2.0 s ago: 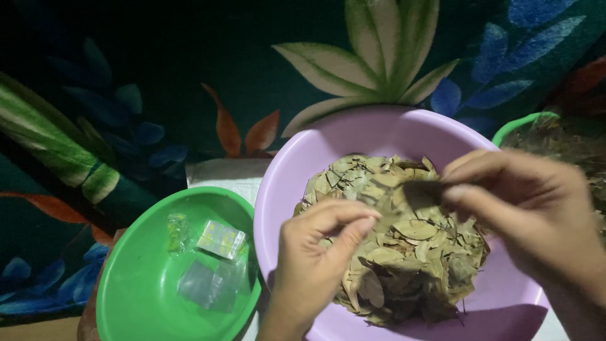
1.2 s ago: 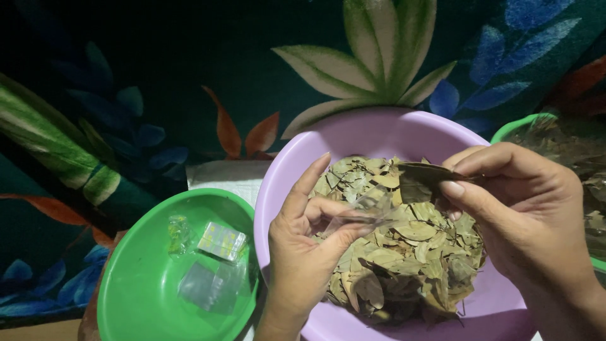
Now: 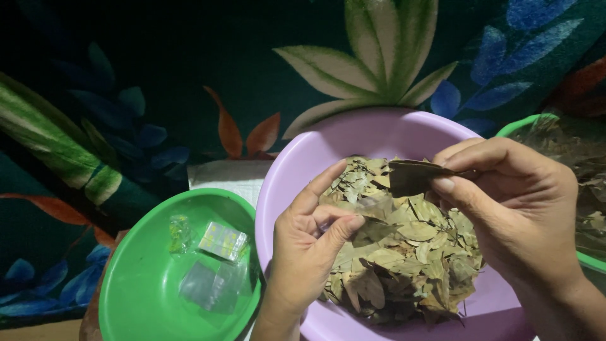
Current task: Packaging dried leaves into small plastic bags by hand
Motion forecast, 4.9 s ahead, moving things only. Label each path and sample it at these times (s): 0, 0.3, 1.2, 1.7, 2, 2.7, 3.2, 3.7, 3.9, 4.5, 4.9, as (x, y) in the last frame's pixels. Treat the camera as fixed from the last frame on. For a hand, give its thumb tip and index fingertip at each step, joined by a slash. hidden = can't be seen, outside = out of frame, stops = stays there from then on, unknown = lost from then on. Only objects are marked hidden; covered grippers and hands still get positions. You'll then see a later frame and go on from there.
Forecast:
bunch of dark dried leaves: (419, 176) (414, 176) (424, 177) (416, 181) (409, 177) (387, 204) (375, 216) (368, 224) (366, 214) (359, 211) (357, 216)
left hand: (364, 217)/(341, 163) (363, 216)/(341, 162) (358, 212)/(359, 188) (353, 210)/(353, 214) (354, 212)/(354, 215) (357, 213)/(355, 207) (355, 214)/(352, 198) (375, 224)/(343, 171) (352, 214)/(344, 174) (370, 226)/(358, 183) (362, 225)/(361, 208)
right hand: (434, 180)/(443, 172) (429, 181)/(437, 172) (441, 180)/(451, 172) (431, 185)/(440, 177) (425, 183)/(434, 173) (402, 207)/(409, 205) (400, 219)/(404, 208) (378, 240)/(370, 231) (388, 209)/(382, 201) (386, 207)/(370, 163) (367, 218)/(362, 194)

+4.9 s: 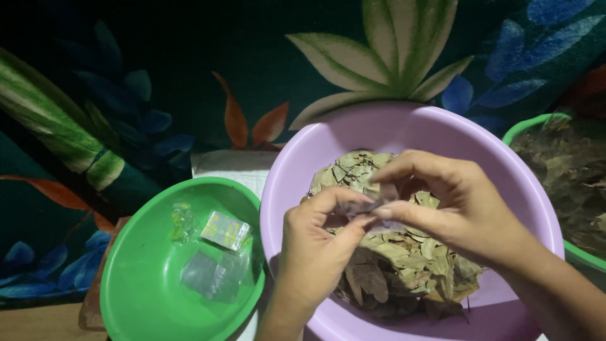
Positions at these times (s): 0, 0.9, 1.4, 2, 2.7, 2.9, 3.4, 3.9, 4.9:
small clear plastic bag: (371, 212) (441, 204) hidden hidden hidden hidden hidden hidden hidden
bunch of dark dried leaves: (367, 210) (443, 204) hidden hidden hidden hidden hidden hidden hidden
dried olive-brown leaves: hidden hidden hidden hidden (349, 192) (360, 200) (376, 235) (387, 236) (452, 241)
left hand: (371, 219)/(372, 203) (384, 239)/(379, 207) (312, 252)/(300, 212) (329, 252)/(314, 215) (329, 233)/(327, 209) (342, 227)/(345, 207) (372, 233)/(380, 233) (390, 251)/(398, 227) (358, 248)/(353, 208)
right hand: (377, 213)/(373, 189) (433, 195)/(427, 185) unknown

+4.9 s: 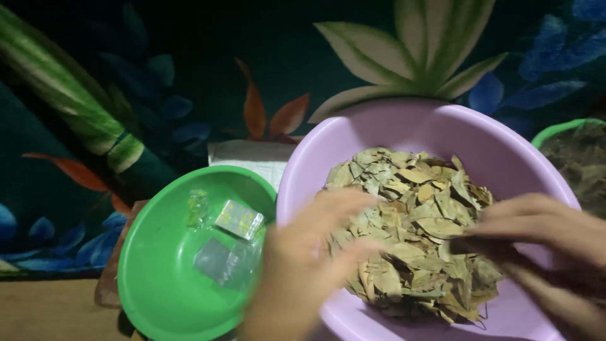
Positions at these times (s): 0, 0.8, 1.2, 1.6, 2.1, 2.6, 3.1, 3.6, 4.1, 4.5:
small clear plastic bag: hidden (224, 270) (253, 237) (427, 266) (432, 232) (476, 235) (476, 251) (448, 252) (446, 246) (428, 251)
dried olive-brown leaves: (473, 245) (483, 245) (487, 244) (441, 252) (422, 216) (410, 234) (431, 257) hidden hidden hidden
left hand: (378, 246)/(375, 205) (234, 244)/(235, 255) (255, 228)/(244, 227) (452, 266)/(450, 248) (416, 213)/(442, 216) (407, 235)/(420, 226) (458, 256)/(456, 253) (421, 240)/(422, 238) (428, 238)/(425, 244) (457, 270)/(452, 253)

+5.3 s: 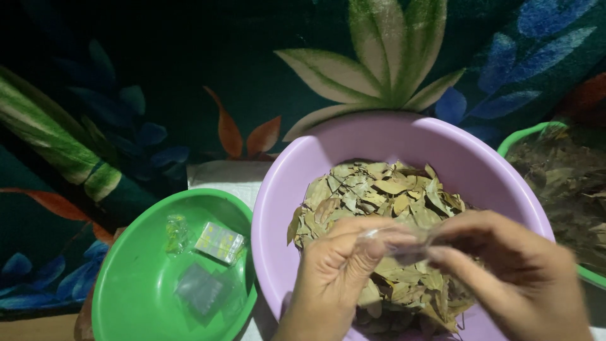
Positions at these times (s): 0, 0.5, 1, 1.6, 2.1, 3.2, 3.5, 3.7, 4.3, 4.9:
small clear plastic bag: (400, 242) (406, 245) (399, 263) (412, 260) (363, 253) (352, 231) (343, 238) (331, 236) (302, 236) (304, 236)
dried olive-brown leaves: (417, 252) (452, 238) (409, 259) (422, 253) (363, 253) (348, 226) (341, 226) (331, 232) (291, 213) (297, 212)
left hand: (382, 241)/(415, 242) (387, 238)/(410, 247) (413, 269)/(414, 245) (393, 260)/(410, 249) (379, 254)/(382, 227) (348, 229)/(362, 203) (333, 236)/(340, 172) (322, 249)/(348, 195) (282, 255)/(323, 215) (290, 240)/(318, 211)
right hand: (430, 259)/(426, 239) (473, 243)/(480, 230) (443, 255)/(429, 257) (457, 249)/(436, 242) (400, 251)/(366, 238) (412, 212)/(396, 195) (423, 205)/(409, 201) (398, 200)/(391, 197) (385, 195)/(383, 197) (342, 202)/(341, 198)

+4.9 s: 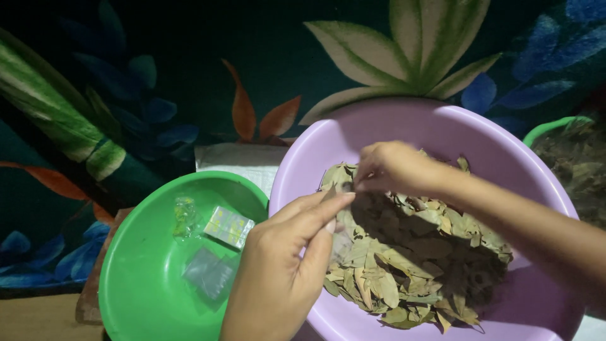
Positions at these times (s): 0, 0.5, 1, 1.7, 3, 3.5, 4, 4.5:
small clear plastic bag: (339, 223) (351, 231) (372, 234) (362, 231) hidden hidden (388, 231) (372, 211)
dried olive-brown leaves: (331, 197) (345, 228) hidden hidden hidden hidden hidden (362, 209)
dried yellow-brown leaf: hidden (394, 212) (412, 203) (403, 214) (379, 206) (389, 209) (394, 207) (425, 178)
left hand: (323, 226)/(354, 197) (391, 238)/(371, 196) (423, 245)/(410, 221) (413, 245)/(391, 207) (369, 207)/(351, 234) (382, 203)/(406, 227) (401, 213)/(400, 213) (383, 216)/(369, 146)
right hand: (358, 191)/(357, 187) (406, 193)/(403, 189) (413, 179)/(409, 180) (406, 197)/(399, 195) (401, 230)/(403, 221) (405, 214)/(399, 203) (409, 211)/(400, 207) (441, 179)/(437, 169)

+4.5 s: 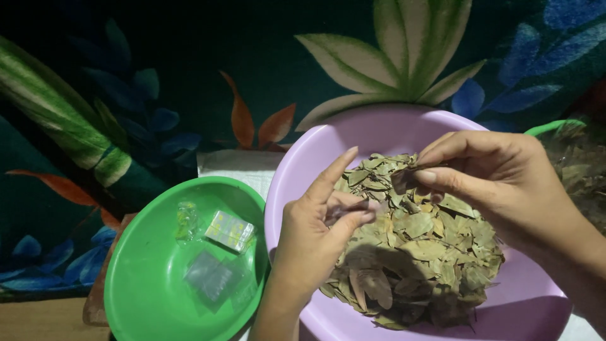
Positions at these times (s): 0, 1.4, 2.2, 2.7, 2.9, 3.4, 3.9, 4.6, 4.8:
small clear plastic bag: (358, 212) (358, 246) (360, 241) (357, 234) (365, 242) (357, 209) (327, 200) (321, 190) (320, 197)
dried olive-brown leaves: (348, 210) (352, 224) (356, 220) (355, 217) (354, 215) (352, 210) (320, 202) (312, 199) (322, 203)
dried yellow-brown leaf: (405, 180) (391, 185) (375, 204) (351, 218) (352, 214) (353, 204) (321, 200) (314, 197) (325, 202)
left hand: (369, 217)/(354, 151) (385, 234)/(358, 155) (381, 235)/(362, 154) (373, 224)/(347, 146) (383, 227)/(344, 141) (358, 206)/(316, 137) (309, 201)/(324, 186) (305, 201)/(320, 184) (312, 194)/(320, 184)
right hand: (420, 181)/(416, 172) (401, 185)/(401, 178) (381, 210)/(390, 201) (374, 238)/(357, 218) (373, 220)/(349, 220) (373, 183)/(348, 186) (343, 186)/(338, 184) (341, 187)/(340, 182) (355, 173)/(346, 166)

